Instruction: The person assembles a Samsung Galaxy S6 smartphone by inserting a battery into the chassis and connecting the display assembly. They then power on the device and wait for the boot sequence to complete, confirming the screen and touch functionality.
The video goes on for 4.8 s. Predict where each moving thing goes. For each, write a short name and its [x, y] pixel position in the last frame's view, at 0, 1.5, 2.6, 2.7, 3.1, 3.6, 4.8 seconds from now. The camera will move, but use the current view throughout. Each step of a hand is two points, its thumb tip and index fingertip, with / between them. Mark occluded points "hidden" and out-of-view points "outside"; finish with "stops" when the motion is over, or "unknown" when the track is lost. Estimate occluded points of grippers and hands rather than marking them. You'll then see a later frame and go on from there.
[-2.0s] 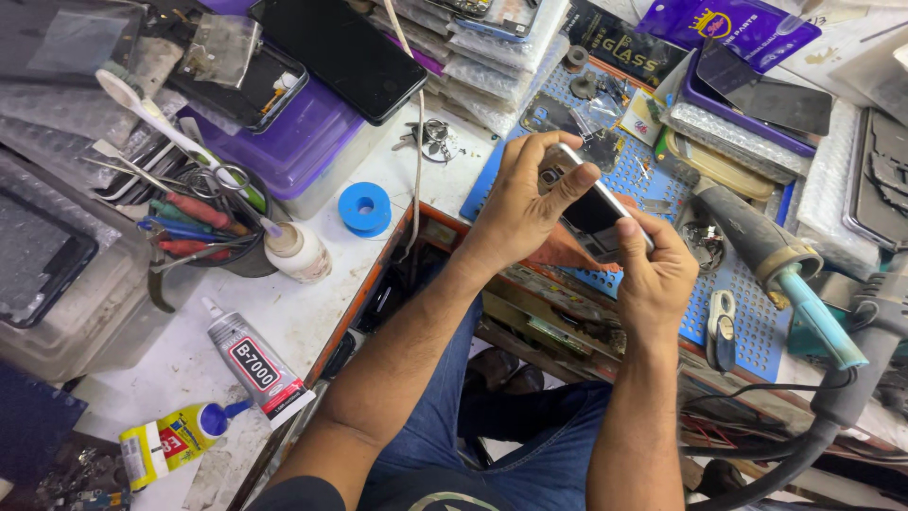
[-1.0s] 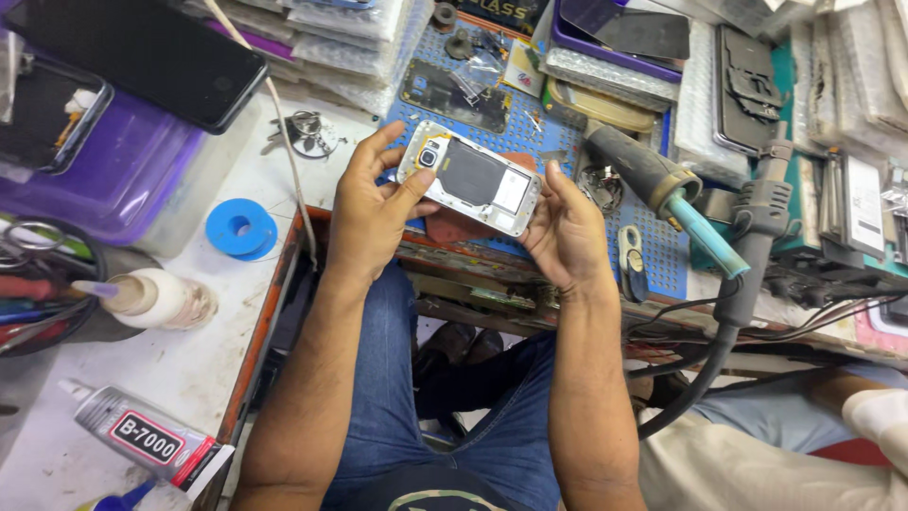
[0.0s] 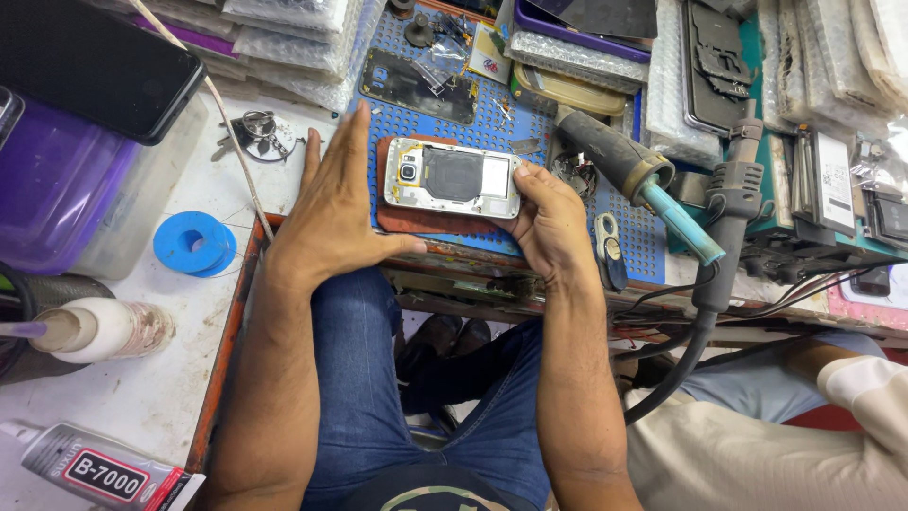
Samsung Galaxy S6 smartphone: [453, 177] [391, 175] [436, 174] [441, 166] [403, 174] [413, 196] [411, 201]
small metal SIM tray: hidden [463, 90] hidden hidden hidden [461, 208] [464, 211]
left hand: [429, 251]/[348, 98] [378, 147]/[376, 122] [409, 170]/[411, 131] [404, 176]/[425, 143] [408, 171]/[391, 140] [416, 202]/[371, 127] [422, 211]/[368, 135]
right hand: [526, 166]/[500, 162] [478, 87]/[484, 63] [451, 209]/[469, 189] [458, 206]/[474, 182] [468, 233]/[484, 206] [471, 222]/[487, 205] [470, 229]/[482, 216]

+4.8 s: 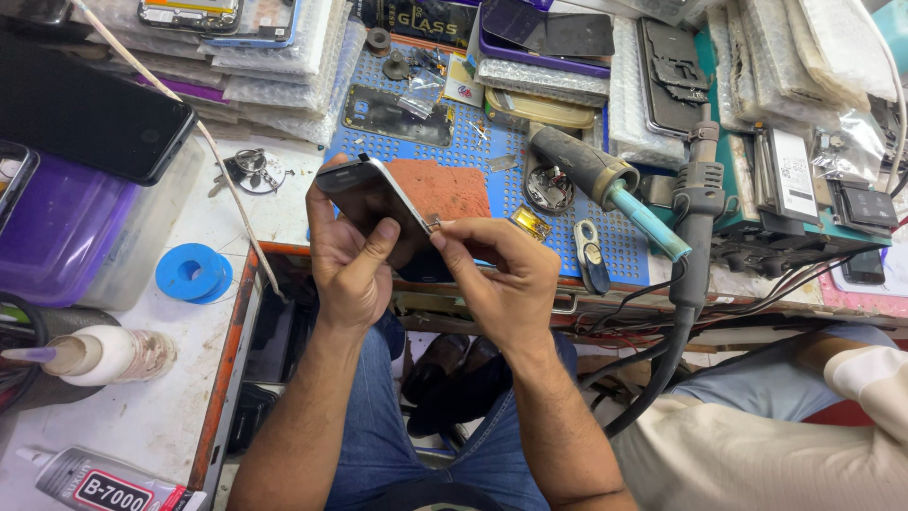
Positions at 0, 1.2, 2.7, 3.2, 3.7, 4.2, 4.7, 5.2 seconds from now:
Samsung Galaxy S6 smartphone: [386, 219] [395, 222] [388, 220] [378, 224] [379, 227] [386, 230] [395, 234] [393, 241]
left hand: [397, 227]/[342, 161] [397, 220]/[361, 162] [405, 227]/[340, 162] [408, 235]/[334, 165] [406, 232]/[336, 170] [412, 233]/[348, 168] [420, 233]/[368, 174] [415, 228]/[385, 198]
right hand: [440, 239]/[450, 226] [451, 233]/[450, 214] [446, 227]/[467, 192] [433, 257]/[450, 226] [416, 271]/[435, 232] [420, 262]/[432, 222] [428, 263]/[439, 225] [428, 268]/[438, 231]

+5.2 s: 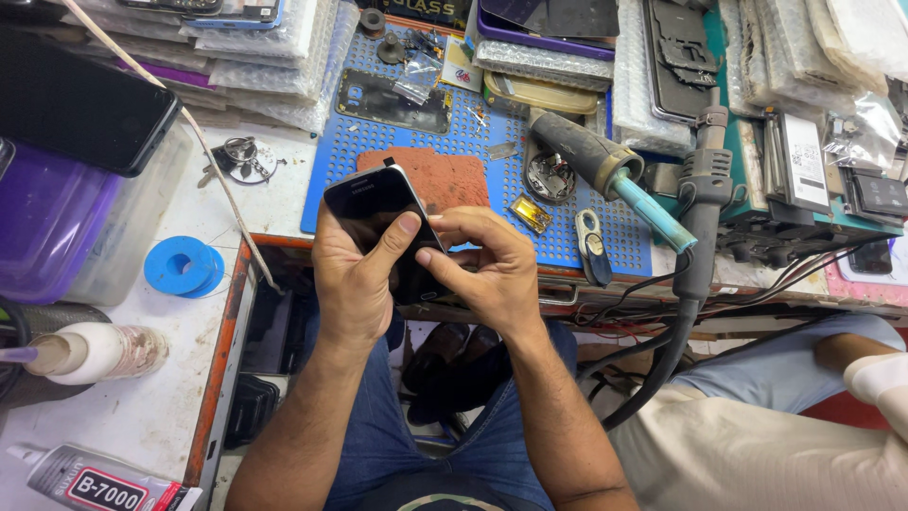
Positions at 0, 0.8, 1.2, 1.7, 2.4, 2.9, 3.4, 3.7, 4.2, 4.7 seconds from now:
Samsung Galaxy S6 smartphone: [389, 231] [392, 233] [396, 234] [398, 234] [401, 232] [401, 233] [414, 207] [411, 199] [416, 191] [411, 149]
left hand: [411, 219]/[380, 187] [415, 219]/[384, 188] [417, 217]/[385, 186] [420, 216]/[387, 182] [421, 214]/[392, 183] [422, 214]/[394, 184] [330, 147]/[414, 150] [337, 135]/[416, 150] [410, 174]/[409, 142] [333, 118]/[425, 130]
right hand: [425, 260]/[435, 221] [427, 258]/[438, 222] [429, 256]/[441, 220] [430, 256]/[442, 220] [432, 254]/[444, 218] [433, 253]/[445, 217] [455, 221]/[455, 197] [441, 231]/[441, 210] [438, 230]/[440, 205] [430, 194]/[428, 165]

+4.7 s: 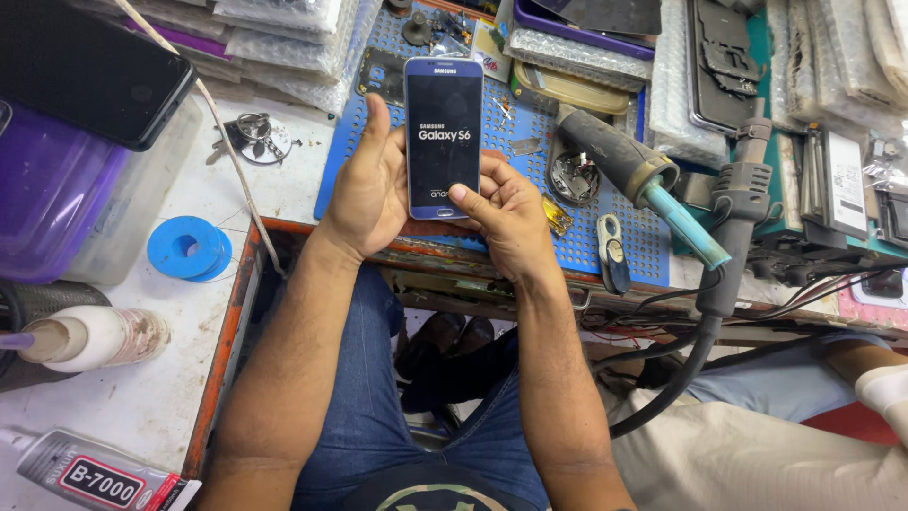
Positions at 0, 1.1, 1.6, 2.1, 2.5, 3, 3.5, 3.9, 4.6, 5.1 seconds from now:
Samsung Galaxy S6 smartphone: [443, 139] [444, 129] [447, 156] [447, 157] [444, 156] [447, 154] [443, 154] [441, 156] [436, 144] [440, 143]
left hand: [367, 100]/[461, 120] [388, 102]/[472, 129] [381, 105]/[468, 131] [391, 116]/[469, 134] [379, 107]/[466, 127] [389, 113]/[467, 130] [386, 112]/[465, 134] [379, 114]/[464, 132] [379, 113]/[465, 143] [383, 113]/[463, 140]
right hand: [456, 187]/[455, 156] [483, 196]/[513, 140] [560, 204]/[535, 152] [562, 200]/[529, 151] [555, 201]/[525, 149] [547, 200]/[517, 157] [544, 199]/[519, 157] [508, 189]/[512, 159] [467, 201]/[480, 158] [471, 199]/[481, 155]

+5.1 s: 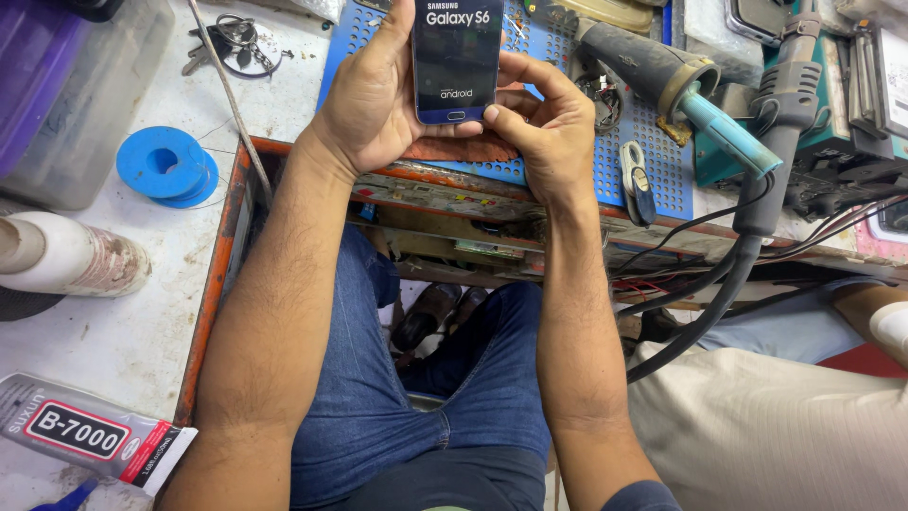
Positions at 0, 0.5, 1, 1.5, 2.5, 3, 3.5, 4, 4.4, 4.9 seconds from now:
right hand: [488, 112]/[499, 60] [493, 117]/[500, 65] [492, 116]/[498, 64] [499, 122]/[496, 66] [581, 124]/[592, 90] [609, 127]/[594, 99] [594, 120]/[585, 98] [581, 116]/[576, 99] [573, 113]/[571, 101] [567, 113]/[569, 100]

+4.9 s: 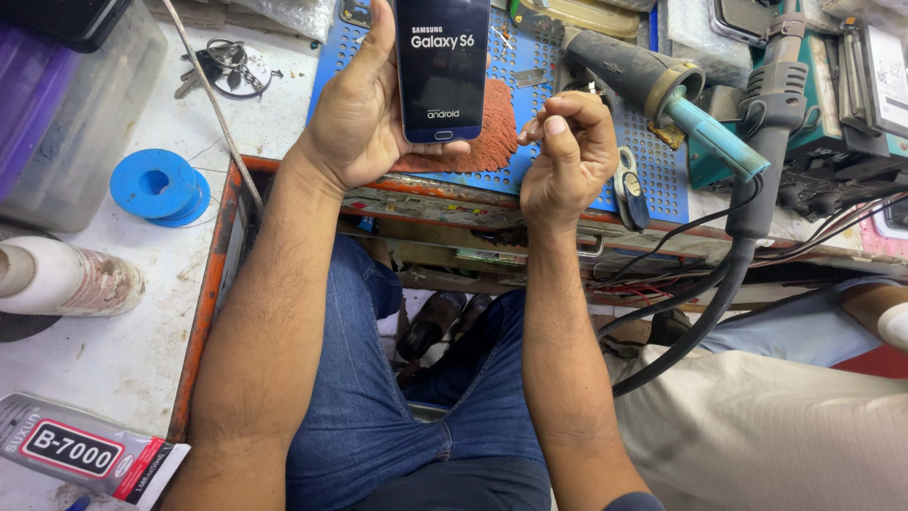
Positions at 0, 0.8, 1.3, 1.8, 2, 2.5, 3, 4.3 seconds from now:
Samsung Galaxy S6 smartphone: [443, 58] [452, 60] [453, 61] [453, 62] [453, 62] [451, 61] [452, 61] [483, 105]
left hand: outside/[464, 42] [384, 13]/[471, 53] [386, 13]/[473, 58] [386, 15]/[473, 59] [386, 14]/[473, 55] [385, 13]/[472, 52] [385, 14]/[473, 54] [439, 83]/[492, 67]
right hand: [555, 120]/[557, 107] [554, 119]/[556, 106] [553, 118]/[555, 107] [554, 118]/[553, 108] [553, 118]/[553, 107] [553, 119]/[554, 107] [553, 119]/[553, 108] [496, 128]/[520, 97]

